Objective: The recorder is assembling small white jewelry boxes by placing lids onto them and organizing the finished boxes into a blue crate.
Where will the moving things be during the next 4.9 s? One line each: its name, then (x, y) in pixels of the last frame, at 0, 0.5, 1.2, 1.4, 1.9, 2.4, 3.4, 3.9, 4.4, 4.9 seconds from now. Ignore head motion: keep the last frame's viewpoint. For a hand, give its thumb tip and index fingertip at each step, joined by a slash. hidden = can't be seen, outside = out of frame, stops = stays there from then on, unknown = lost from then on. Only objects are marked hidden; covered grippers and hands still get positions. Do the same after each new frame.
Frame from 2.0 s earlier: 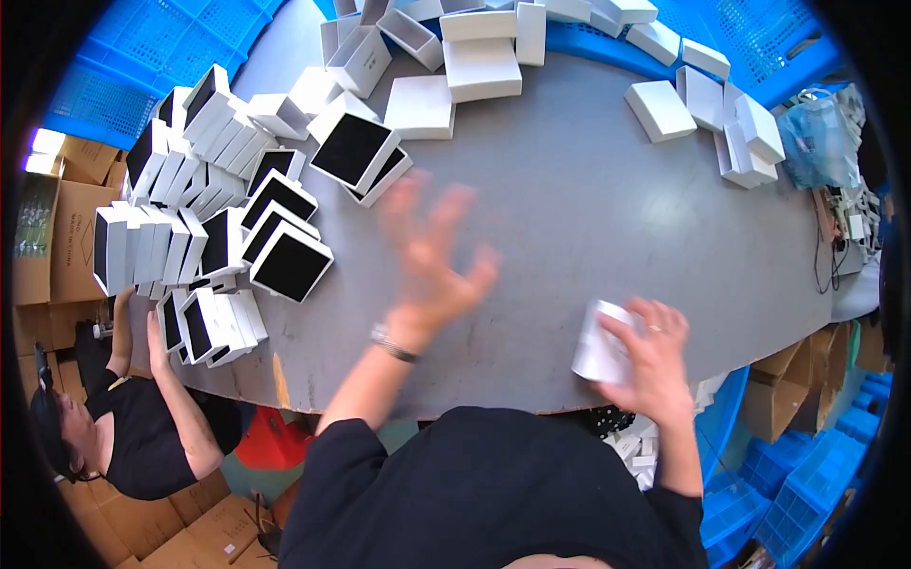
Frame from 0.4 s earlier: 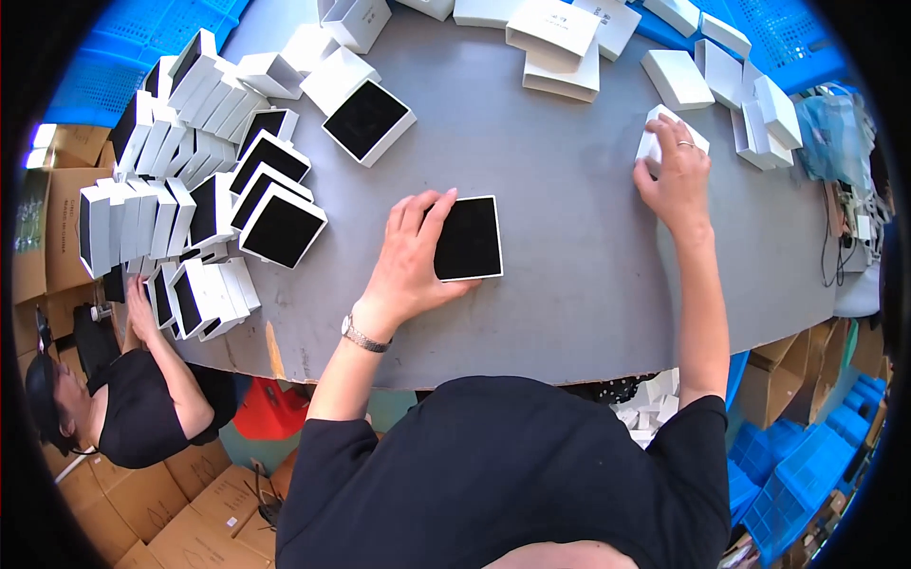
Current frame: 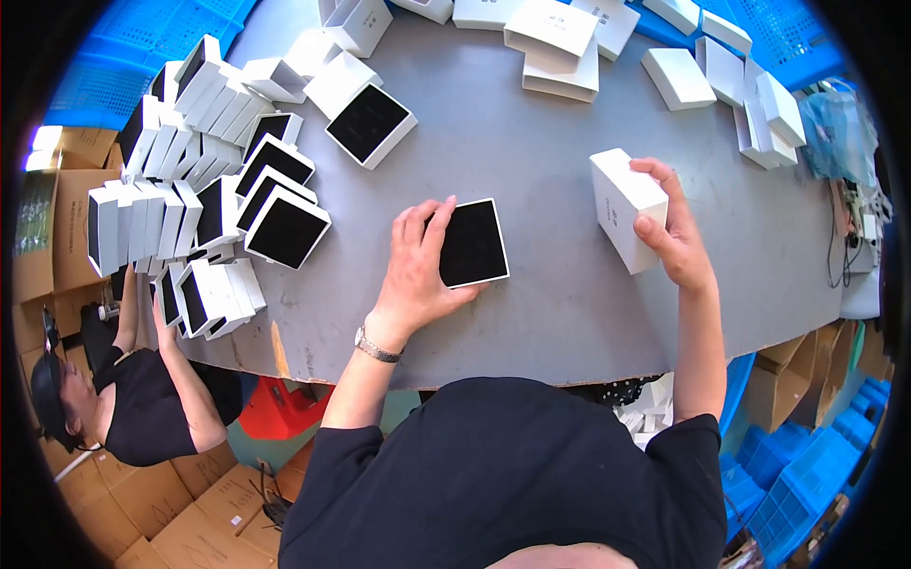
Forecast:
white box sleeve lid: (628, 209) (624, 165) (541, 244) (541, 250) (558, 257) (672, 299) (672, 299) (672, 299) (672, 299) hidden
white box tray with black insert: (370, 125) (370, 125) (370, 125) (370, 125) (370, 125) (410, 142) (451, 242) (458, 247) hidden hidden
white box sleeve lid: (551, 28) (551, 28) (551, 28) (551, 28) (551, 28) (549, 27) (514, 235) (521, 238) (511, 240) (742, 363)
left hand: (474, 281)/(456, 199) (482, 279)/(470, 197) (502, 265)/(466, 175) (499, 241)/(460, 174) (553, 251)/(536, 181) (432, 194)/(406, 146) (463, 282)/(449, 243) (470, 284)/(446, 241) (525, 256)/(497, 176) (297, 231)/(271, 216)
right hand: (636, 212)/(642, 157) (625, 214)/(614, 153) (546, 281)/(515, 224) (542, 285)/(514, 226) (552, 303)/(546, 233) (561, 64)/(554, 16) (521, 269)/(496, 203) (530, 271)/(504, 210) (513, 278)/(486, 217) (611, 150)/(621, 98)

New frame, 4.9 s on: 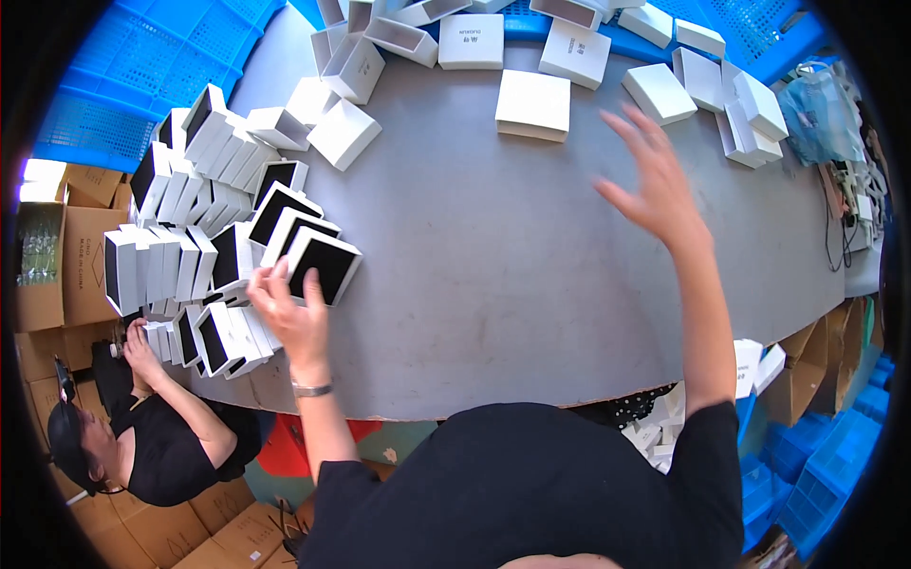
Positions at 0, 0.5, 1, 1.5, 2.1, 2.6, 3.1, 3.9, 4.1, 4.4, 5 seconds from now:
white box tray with black insert: (322, 266) (448, 315) (462, 290) (505, 308) hidden hidden hidden hidden hidden hidden hidden
white box sleeve lid: (532, 104) (576, 277) (567, 279) (570, 302) (548, 310) (722, 354) stops
white box tray with black insert: (298, 233) (298, 233) (298, 233) (298, 233) (298, 233) (298, 233) (535, 301) (566, 319) (556, 305) (561, 305) (496, 282)
white box tray with black insert: (282, 209) (282, 209) (282, 209) (282, 209) (282, 209) (291, 213) (377, 273) (397, 229) stops
white box sleeve lid: (659, 92) (659, 92) (659, 92) (659, 92) (659, 92) (659, 92) (659, 92) (662, 92) (660, 98) (653, 93) (560, 218)
left hand: (315, 267)/(289, 254) (425, 304)/(418, 283) (462, 325)/(434, 254) (490, 339)/(498, 266) (538, 321)/(497, 231) (322, 233)/(284, 190) (400, 294)/(364, 246) (534, 359)/(555, 275) (534, 341)/(549, 264) (536, 336)/(545, 257) (483, 316)/(469, 236)
right hand: (607, 177)/(614, 126) (597, 241)/(594, 236) (559, 307)/(537, 240) (563, 337)/(507, 270) (539, 340)/(542, 260) (514, 304)/(506, 217) (554, 259)/(555, 232) (630, 106)/(650, 73) (629, 137)/(651, 98) (633, 113)/(662, 75) (564, 260)/(555, 189)

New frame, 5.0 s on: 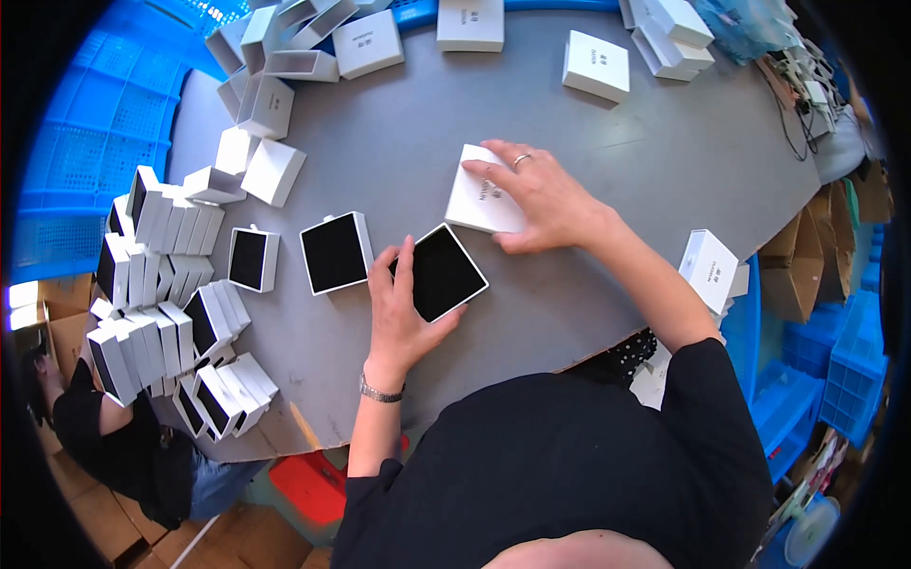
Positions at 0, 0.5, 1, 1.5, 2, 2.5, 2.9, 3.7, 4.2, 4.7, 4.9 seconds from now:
white box tray with black insert: (336, 253) (336, 253) (336, 253) (321, 264) (398, 282) (443, 281) (451, 288) hidden hidden hidden hidden
white box tray with black insert: (252, 259) (252, 259) (252, 259) (252, 259) (252, 259) (252, 259) (252, 259) (251, 268) (344, 276) (398, 292) (388, 301)
white box sleeve lid: (487, 189) (501, 261) (487, 268) (705, 302) hidden hidden hidden hidden hidden hidden hidden
white box sleeve lid: (595, 65) (595, 65) (595, 65) (595, 65) (498, 162) (491, 255) (491, 267) (695, 293) stops
white box sleeve lid: (470, 24) (470, 24) (470, 24) (470, 24) (470, 24) (470, 24) (470, 24) (470, 24) (455, 159) (520, 228) (500, 279)
left hand: (450, 309)/(406, 237) (459, 322)/(427, 248) (497, 307)/(436, 216) (351, 285)/(307, 241) (447, 300)/(405, 260) (454, 314)/(447, 277) (474, 312)/(440, 245) (290, 280)/(251, 252) (373, 319)/(341, 265) (411, 337)/(399, 263) (427, 335)/(377, 273)
right hand: (508, 228)/(474, 163) (521, 289)/(472, 226) (502, 297)/(458, 240) (657, 252)/(676, 199) (519, 200)/(487, 134) (506, 281)/(466, 224) (514, 288)/(468, 237) (579, 186)/(572, 117) (483, 192)/(443, 130) (530, 248)/(510, 199) (526, 316)/(490, 282)

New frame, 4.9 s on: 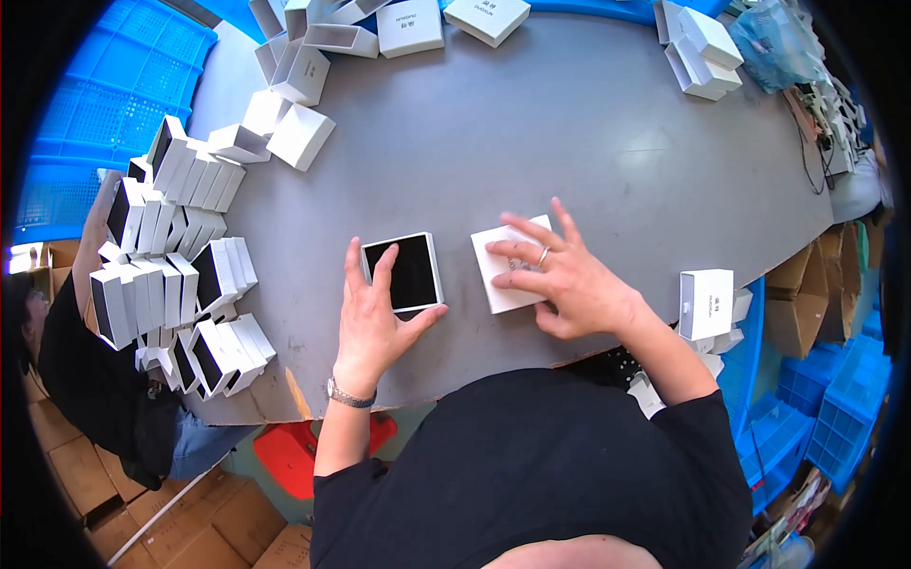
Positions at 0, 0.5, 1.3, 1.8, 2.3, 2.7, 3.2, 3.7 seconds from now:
white box tray with black insert: (401, 273) (444, 259) (475, 265) hidden hidden hidden hidden hidden
white box sleeve lid: (515, 265) (513, 267) (526, 254) (506, 246) (638, 272) (728, 295) hidden hidden
white box sleeve lid: (487, 17) (487, 17) (487, 17) (487, 17) (487, 17) (487, 17) (500, 66) (491, 192)
white box tray with black insert: (300, 137) (300, 137) (300, 137) (300, 137) (340, 135) (439, 222) (442, 215) (434, 229)
left hand: (435, 314)/(393, 246) (442, 297)/(413, 223) (469, 305)/(454, 229) (525, 271)/(473, 184) (359, 163)/(314, 128) (416, 206)/(407, 175) (468, 258)/(440, 187) (458, 268)/(443, 223)
right hand: (535, 306)/(505, 267) (528, 308)/(491, 269) (525, 293)/(522, 207) (507, 283)/(489, 211) (673, 253)/(696, 204) (440, 204)/(428, 178) (504, 107)/(523, 51) (519, 221)/(499, 151)

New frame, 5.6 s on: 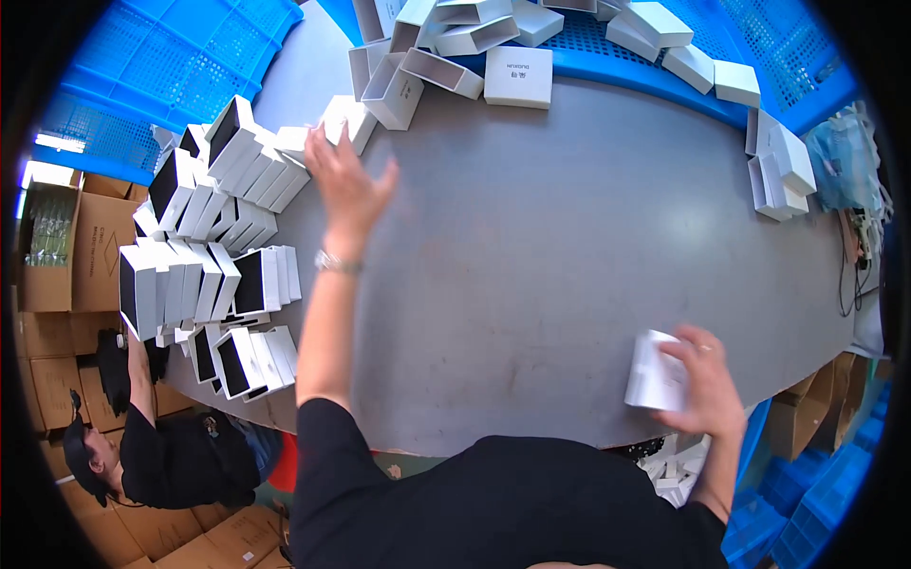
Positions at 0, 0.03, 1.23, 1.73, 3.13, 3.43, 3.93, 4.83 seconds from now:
white box sleeve lid: (293, 141) (293, 141) (336, 150) (395, 276) (506, 233) (504, 231) (515, 234) (604, 363)
white box sleeve lid: (349, 122) (349, 122) (398, 146) (450, 183) (503, 141) stops
white box tray with black insert: hidden hidden hidden hidden hidden hidden (453, 268) (509, 355)
white box tray with black insert: hidden hidden hidden hidden hidden (309, 230) (436, 183) (436, 183)
white box tray with black insert: hidden hidden hidden hidden hidden hidden (387, 260) (357, 308)
left hand: (424, 178)/(392, 131) (396, 159)/(358, 113) (342, 186)/(336, 155) (291, 276)/(251, 256) (217, 278)/(184, 274) (279, 259)/(249, 238) (369, 261)/(358, 232) (509, 374)/(501, 316)
right hand: (650, 405)/(649, 350) (671, 414)/(678, 362) (533, 164)/(531, 125) (435, 290)/(407, 244) (512, 254)/(502, 207) (514, 256)/(503, 211) (522, 269)/(506, 225) (607, 348)/(612, 272)

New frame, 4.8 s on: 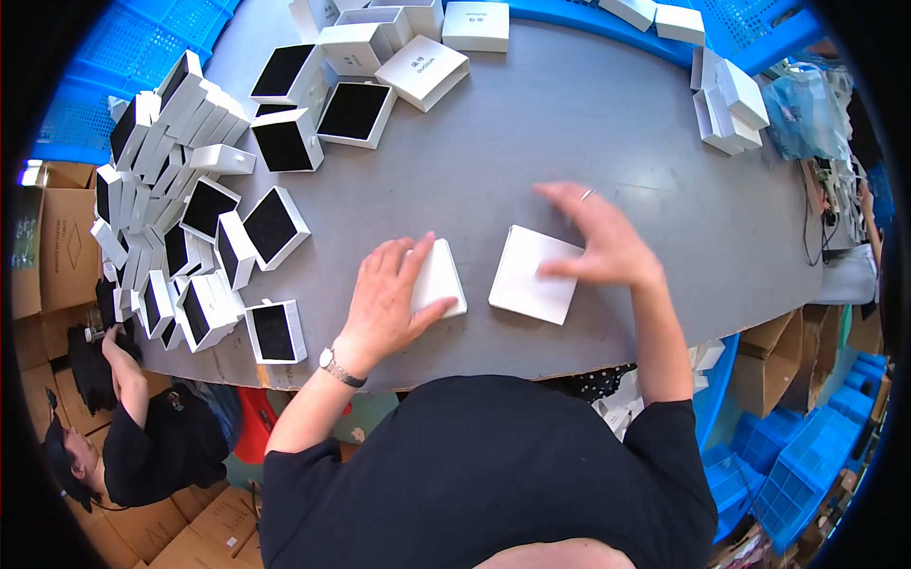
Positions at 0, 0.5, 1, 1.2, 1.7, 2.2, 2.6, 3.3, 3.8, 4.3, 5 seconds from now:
white box sleeve lid: (535, 275) (545, 282) (531, 242) (540, 248) (533, 252) (528, 262) (656, 330) (686, 341) stops
white box sleeve lid: (423, 71) (423, 71) (423, 71) (423, 71) (423, 71) (423, 71) (423, 71) (499, 172) (536, 252) (566, 258) (570, 267)
white box tray with black insert: (438, 277) (428, 287) (407, 200) (417, 177) (478, 249) hidden hidden hidden hidden hidden hidden
white box tray with black insert: (356, 112) (356, 112) (356, 112) (356, 112) (356, 112) (356, 112) (356, 112) (360, 111) (454, 184) (507, 245) (521, 255)
white box tray with black insert: (275, 331) (275, 331) (275, 331) (275, 331) (275, 331) (275, 331) (285, 302) (346, 299) stops
left hand: (441, 298)/(427, 236) (426, 333)/(431, 241) (381, 165)/(376, 168) (416, 211)/(403, 142) (474, 283)/(490, 205) (523, 291)/(491, 182) (320, 306)/(286, 278) (335, 157)/(341, 120) (450, 216)/(445, 186) (481, 274)/(486, 224) (507, 288)/(522, 213)
right hand: (541, 266)/(540, 188) (554, 298)/(546, 246) (532, 280)/(500, 225) (545, 284)/(531, 210) (541, 287)/(517, 214) (535, 295)/(509, 227) (639, 353)/(658, 291) (474, 224)/(488, 171) (525, 297)/(516, 225) (539, 285)/(561, 225) (552, 298)/(554, 240)

